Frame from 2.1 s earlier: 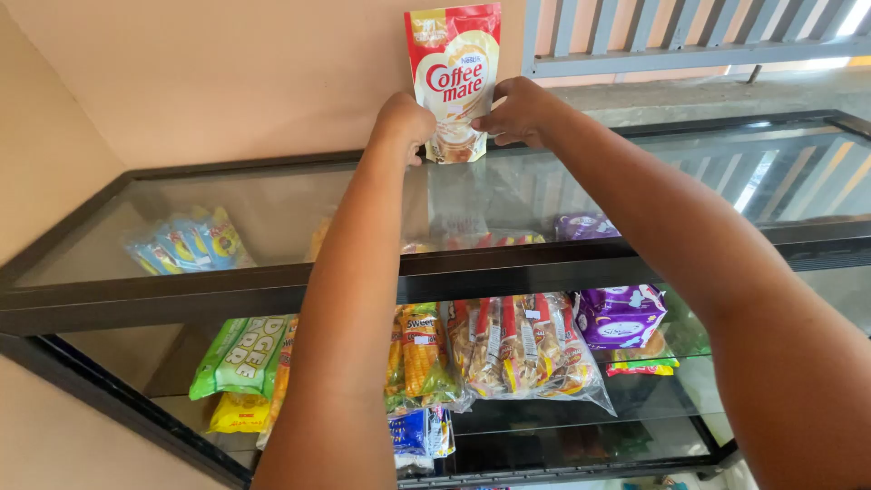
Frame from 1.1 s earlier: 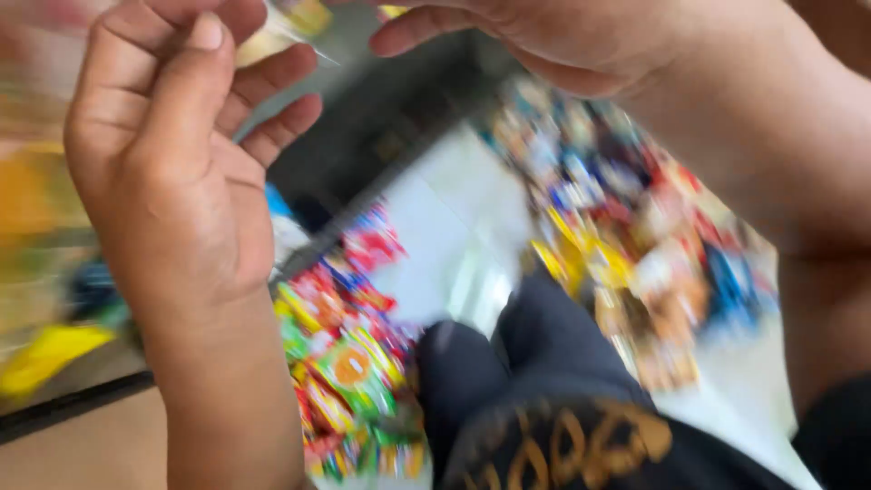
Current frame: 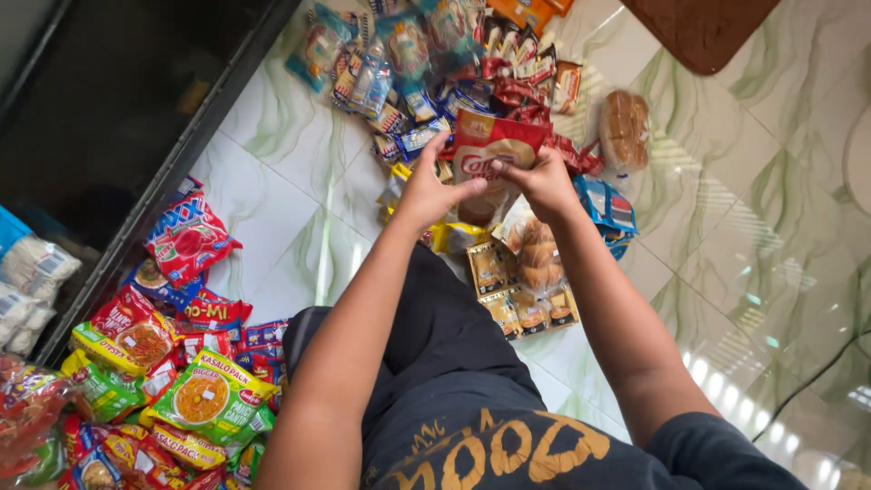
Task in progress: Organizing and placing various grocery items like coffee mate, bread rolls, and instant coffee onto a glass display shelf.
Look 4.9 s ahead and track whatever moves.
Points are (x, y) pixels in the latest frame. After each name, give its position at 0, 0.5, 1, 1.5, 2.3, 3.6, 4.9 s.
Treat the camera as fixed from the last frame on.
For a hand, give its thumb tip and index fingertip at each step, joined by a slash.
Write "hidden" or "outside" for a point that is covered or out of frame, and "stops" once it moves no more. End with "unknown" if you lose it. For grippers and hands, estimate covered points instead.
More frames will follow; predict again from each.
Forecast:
red and cream Coffee mate pouch: (493, 163) (423, 223) (267, 297) (244, 296) (246, 349) (188, 370) (213, 437)
left hand: (484, 188)/(454, 142) (427, 266)/(424, 235) (269, 333)/(271, 301) (246, 338)/(206, 313) (221, 378)/(213, 357) (171, 452)/(121, 397) outside/(145, 456)
right hand: (497, 167)/(498, 155) (436, 180)/(433, 167) (297, 343)/(304, 325) (257, 317)/(272, 316) (239, 354)/(220, 322) (246, 383)/(216, 337) (185, 422)/(186, 403)

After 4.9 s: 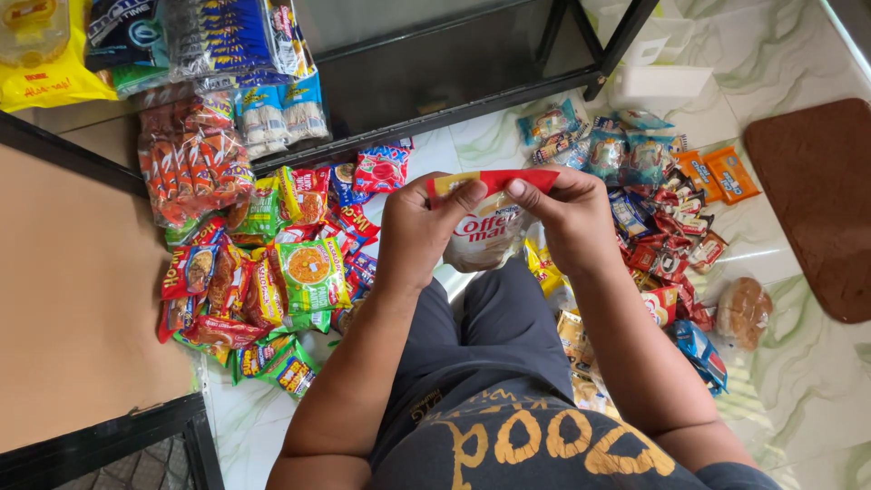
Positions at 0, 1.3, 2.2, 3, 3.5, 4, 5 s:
red and cream Coffee mate pouch: (487, 222) (483, 165) (462, 152) (483, 154) (491, 174) (479, 181) (474, 161)
left hand: (480, 189)/(478, 191) (443, 182)/(441, 174) (469, 202)/(457, 179) (477, 212)/(463, 179) (472, 204)/(474, 204) (445, 190)/(466, 194) (470, 226)/(471, 182)
right hand: (514, 191)/(514, 186) (518, 189)/(510, 184) (516, 195)/(506, 187) (494, 223)/(491, 202) (504, 204)/(497, 188) (515, 189)/(500, 192) (501, 227)/(497, 183)

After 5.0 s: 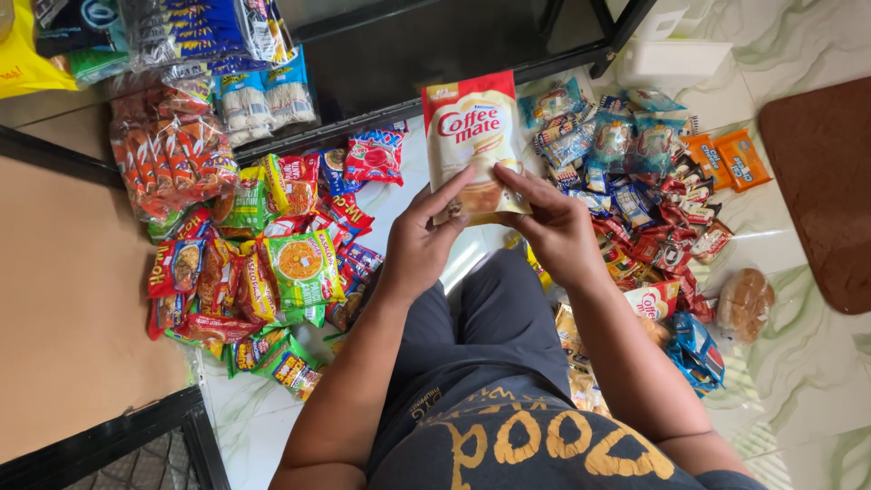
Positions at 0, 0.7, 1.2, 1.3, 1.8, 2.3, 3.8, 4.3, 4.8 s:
red and cream Coffee mate pouch: (475, 147) (439, 127) (497, 169) (499, 176) (500, 169) (485, 168) (482, 189) (475, 54) hidden
left hand: (470, 217)/(471, 170) (459, 186)/(469, 167) (464, 196)/(475, 189) (462, 194)/(473, 188) (456, 189)/(467, 197) (447, 185)/(459, 178) (484, 207)/(485, 186) (437, 129)/(430, 102) outside
right hand: (503, 217)/(500, 170) (481, 253)/(483, 188) (533, 195)/(527, 189) (531, 200)/(529, 196) (542, 184)/(537, 183) (524, 189)/(520, 189) (503, 196)/(488, 195) (526, 90)/(514, 59) outside

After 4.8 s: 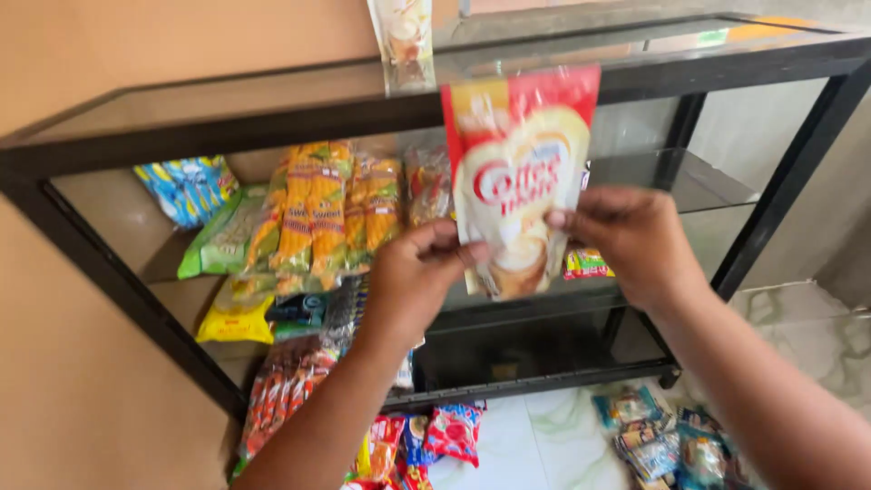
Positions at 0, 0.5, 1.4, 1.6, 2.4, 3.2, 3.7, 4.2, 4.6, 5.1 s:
red and cream Coffee mate pouch: (519, 184) outside outside outside outside hidden hidden hidden hidden hidden
red and cream Coffee mate pouch: outside outside outside outside outside outside outside outside outside (586, 406)
left hand: (482, 247)/(477, 236) outside outside outside (396, 16)/(379, 13) (450, 109)/(438, 76) (709, 426)/(712, 409) outside outside (606, 419)/(601, 410)
right hand: (557, 218)/(551, 209) outside outside outside (435, 17)/outside (555, 63)/(541, 24) (797, 405)/(782, 379) outside outside/(731, 487) (628, 422)/(618, 431)

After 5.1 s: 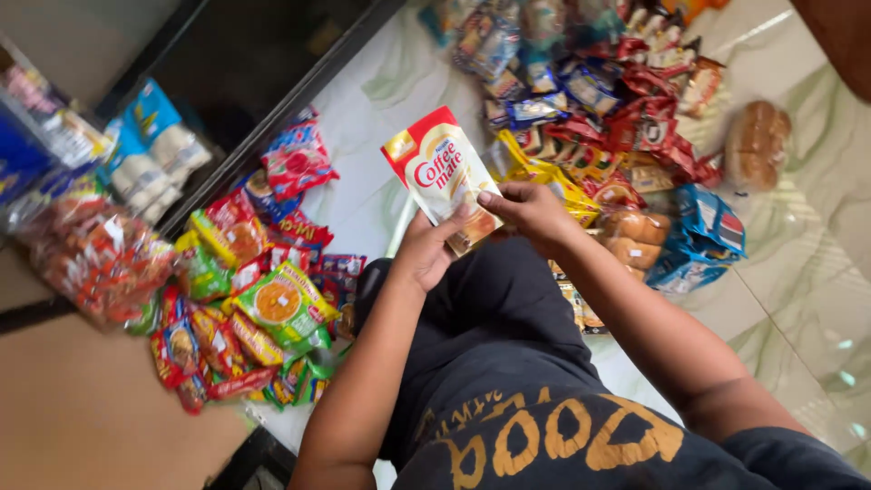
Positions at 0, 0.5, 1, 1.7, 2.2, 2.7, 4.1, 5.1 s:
red and cream Coffee mate pouch: (444, 180) (381, 228) (358, 283) (372, 305) (334, 269) (336, 267) (279, 267) (233, 270)
left hand: (464, 211)/(458, 189) (417, 279)/(396, 244) (367, 309)/(349, 280) (351, 303)/(350, 281) (384, 306)/(362, 275) (372, 324)/(318, 278) (354, 338)/(321, 334) (333, 374)/(316, 388)
right hand: (484, 200)/(479, 199) (416, 258)/(414, 250) (387, 301)/(376, 280) (378, 256)/(375, 249) (351, 261)/(342, 243) (401, 274)/(395, 238) (400, 282)/(386, 280) (408, 284)/(406, 272)

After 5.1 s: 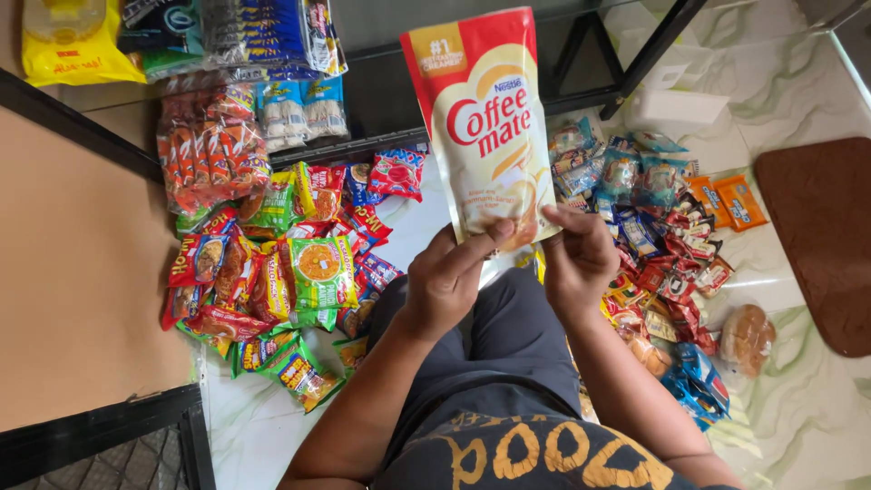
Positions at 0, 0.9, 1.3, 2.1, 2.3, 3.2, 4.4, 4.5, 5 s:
red and cream Coffee mate pouch: (486, 132) (512, 171) (495, 191) (495, 209) (492, 205) (467, 173) (454, 160) (473, 176) (494, 210)
left hand: (483, 241)/(501, 221) (497, 252)/(481, 202) (490, 235)/(478, 211) (484, 220)/(480, 207) (480, 219)/(478, 208) (475, 244)/(458, 202) (462, 226)/(464, 205) (469, 235)/(471, 213) (480, 262)/(481, 238)
right hand: (545, 227)/(556, 214) (519, 236)/(525, 188) (516, 228)/(513, 194) (527, 186)/(521, 169) (536, 174)/(521, 164) (495, 230)/(486, 195) (521, 211)/(514, 206) (514, 218)/(508, 197) (523, 194)/(515, 181)

